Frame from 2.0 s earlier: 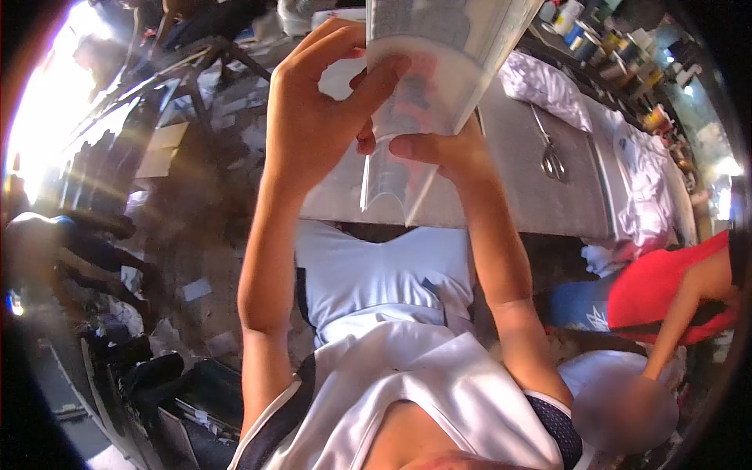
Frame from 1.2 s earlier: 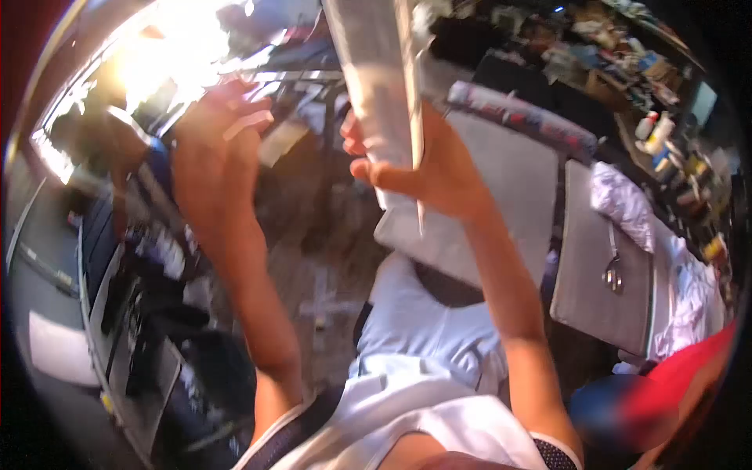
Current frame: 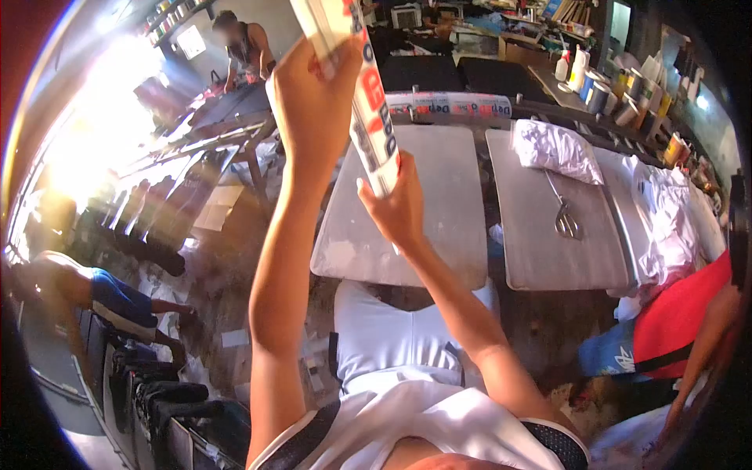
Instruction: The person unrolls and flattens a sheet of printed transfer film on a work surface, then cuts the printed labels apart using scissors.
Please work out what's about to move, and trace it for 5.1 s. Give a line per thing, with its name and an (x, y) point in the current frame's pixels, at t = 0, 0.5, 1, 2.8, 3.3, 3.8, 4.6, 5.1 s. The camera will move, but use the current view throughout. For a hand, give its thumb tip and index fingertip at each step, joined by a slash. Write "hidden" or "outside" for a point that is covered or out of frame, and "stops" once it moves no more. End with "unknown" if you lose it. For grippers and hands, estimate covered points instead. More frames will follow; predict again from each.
printed transfer film sheets: (364, 82) (368, 93) (357, 86) hidden hidden (398, 104) (394, 144) (399, 150)
left hand: (355, 44)/(343, 43) (361, 36)/(344, 32) (303, 18)/(305, 20) unknown

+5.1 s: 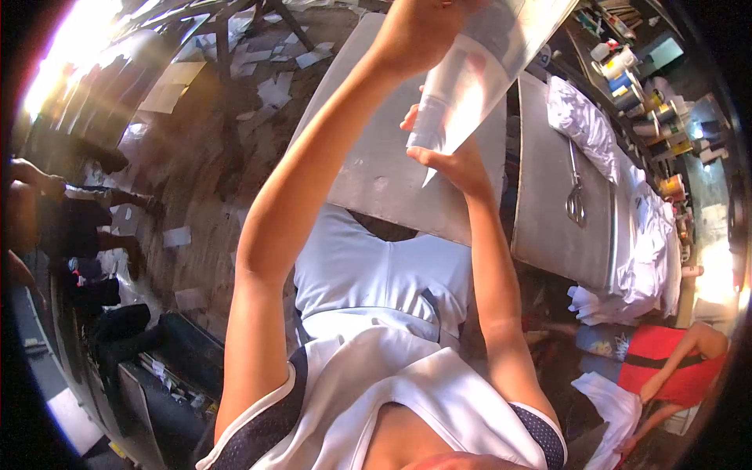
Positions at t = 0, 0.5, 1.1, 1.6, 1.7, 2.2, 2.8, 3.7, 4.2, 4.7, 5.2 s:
printed transfer film sheets: (476, 61) (524, 30) (538, 11) (549, 71) (566, 75) (528, 29) (616, 66) (512, 194) (513, 209) (508, 215) (515, 219)
right hand: (411, 152)/(416, 117) (411, 157)/(428, 100) (421, 157)/(441, 106) (435, 204)/(441, 130) (434, 213)/(436, 140) (406, 276)/(368, 183) (464, 333)/(425, 275) (566, 221)/(574, 214) (562, 238)/(566, 237) (558, 243)/(565, 240) (558, 238)/(566, 233)

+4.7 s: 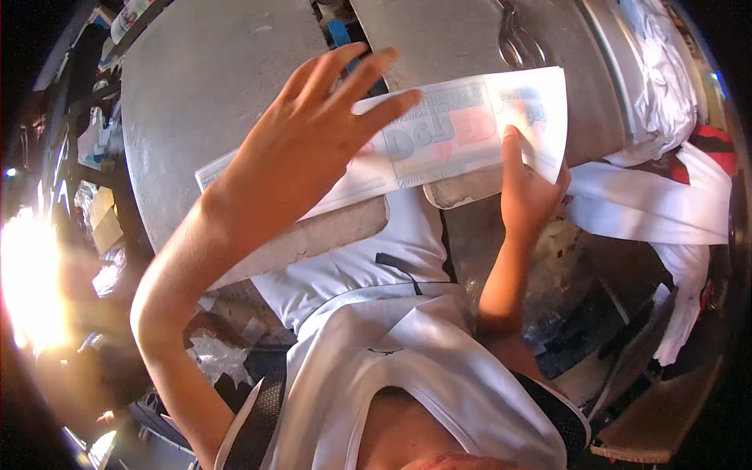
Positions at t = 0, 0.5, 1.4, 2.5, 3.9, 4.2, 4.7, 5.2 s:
printed transfer film sheets: (399, 139) (401, 153) (395, 156) (377, 176) stops
metal scissors: (512, 28) (512, 28) (563, 41) (409, 241) (407, 231) (407, 234) (406, 225) (408, 231)
left hand: (345, 140)/(415, 95) (365, 139)/(445, 120) (350, 148)/(453, 126) (379, 129)/(468, 128) (381, 129)/(462, 127) (376, 133)/(451, 127) (373, 138)/(461, 126) (370, 125)/(452, 126)
right hand: (512, 134)/(524, 121) (505, 130)/(519, 111) (560, 31)/(553, 23) (410, 301)/(418, 285) (405, 280)/(411, 270) (405, 289)/(411, 279) (408, 287)/(413, 266) (420, 285)/(418, 270)

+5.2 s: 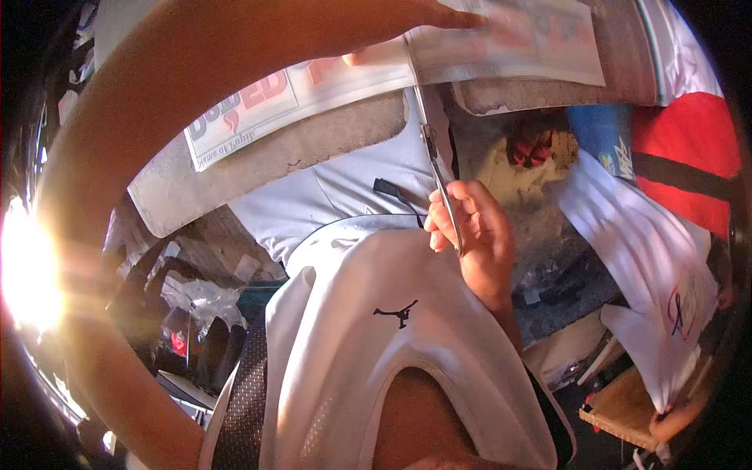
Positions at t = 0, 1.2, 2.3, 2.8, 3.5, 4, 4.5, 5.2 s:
printed transfer film sheets: (397, 63) (398, 59) (397, 54) (392, 51) (399, 45) (377, 57) (388, 49) (382, 42)
metal scissors: (429, 141) (430, 140) (426, 112) (427, 107) (441, 112) (442, 116) (436, 112) (424, 88)
left hand: (390, 5)/(500, 13) (397, 13)/(524, 21) (402, 12)/(540, 25) (382, 14)/(519, 18) (373, 34)/(527, 36) (371, 42)/(515, 31) (366, 47)/(524, 36) (359, 51)/(529, 42)
right hand: (443, 209)/(439, 191) (440, 211)/(443, 205) (423, 153)/(437, 168) (424, 148)/(436, 166) (432, 135)/(439, 167) (442, 133)/(440, 163) (418, 120)/(428, 155) (407, 103)/(415, 140)

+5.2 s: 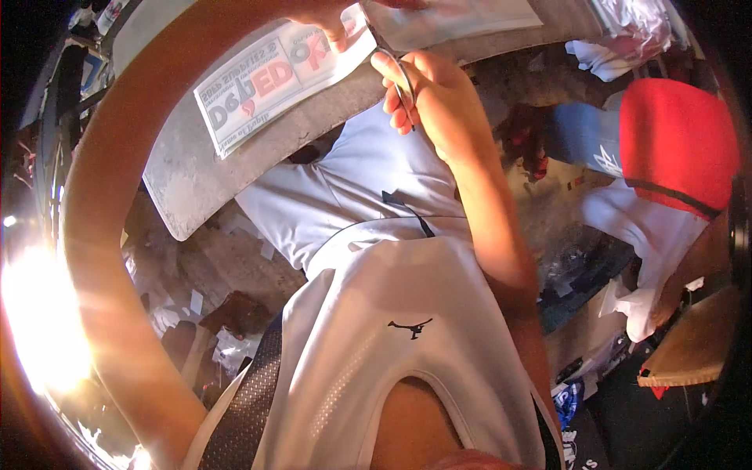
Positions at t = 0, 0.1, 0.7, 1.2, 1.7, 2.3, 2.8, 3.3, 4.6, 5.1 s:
printed transfer film sheets: (355, 33) (355, 35) (353, 39) (355, 42) (366, 51) (348, 61) (376, 26) (364, 28) (419, 8) (445, 5)
metal scissors: (387, 49) (387, 53) (379, 45) (382, 58) (598, 68) outside stops
left hand: (342, 44)/(450, 4) (336, 45)/(439, 3) (335, 42)/(430, 0) (337, 38)/outside (350, 37)/(432, 10) (373, 41)/(430, 10) (335, 58)/outside (328, 40)/outside outside outside
right hand: (377, 59)/(392, 91) (378, 65)/(394, 96) (373, 54)/(385, 83) (373, 64)/(387, 84) (607, 119)/(598, 104) outside (464, 7)/outside (464, 3)/outside outside outside

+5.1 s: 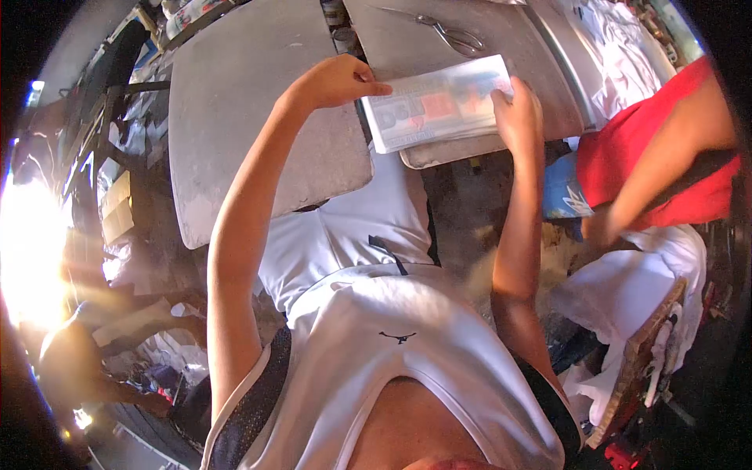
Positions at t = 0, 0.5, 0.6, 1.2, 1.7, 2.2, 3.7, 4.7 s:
printed transfer film sheets: (437, 106) (442, 107) (445, 106) (441, 109) (444, 104) (394, 123) (241, 172) (227, 118)
left hand: (390, 92)/(368, 90) (389, 82)/(365, 89) (389, 80)/(364, 90) (392, 78)/(365, 87) (382, 105)/(369, 94) (362, 115)/(355, 104) (213, 192)/(208, 183) (191, 152)/(194, 147)
right hand: (496, 90)/(504, 86) (502, 91)/(512, 93) (506, 88)/(516, 91) (500, 90)/(508, 91) (494, 100)/(516, 89) (401, 119)/(394, 90) (283, 158)/(281, 148) outside

